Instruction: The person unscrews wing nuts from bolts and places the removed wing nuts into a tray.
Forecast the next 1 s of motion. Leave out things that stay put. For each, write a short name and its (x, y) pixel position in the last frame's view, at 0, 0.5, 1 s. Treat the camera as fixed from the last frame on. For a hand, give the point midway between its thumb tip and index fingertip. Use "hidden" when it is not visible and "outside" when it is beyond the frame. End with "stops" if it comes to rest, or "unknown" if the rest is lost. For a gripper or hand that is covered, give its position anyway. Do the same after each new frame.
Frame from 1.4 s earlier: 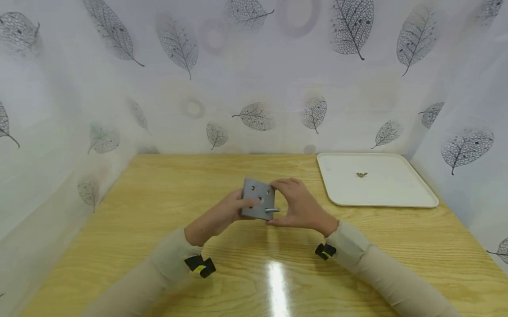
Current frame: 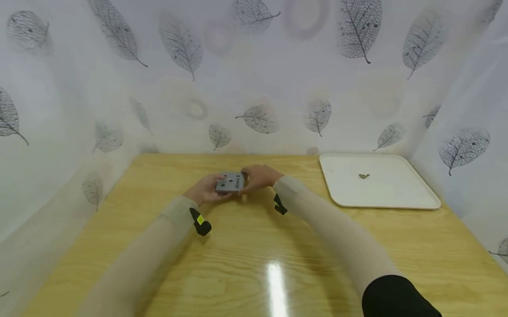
right hand: (240, 187) (235, 178) (234, 179)

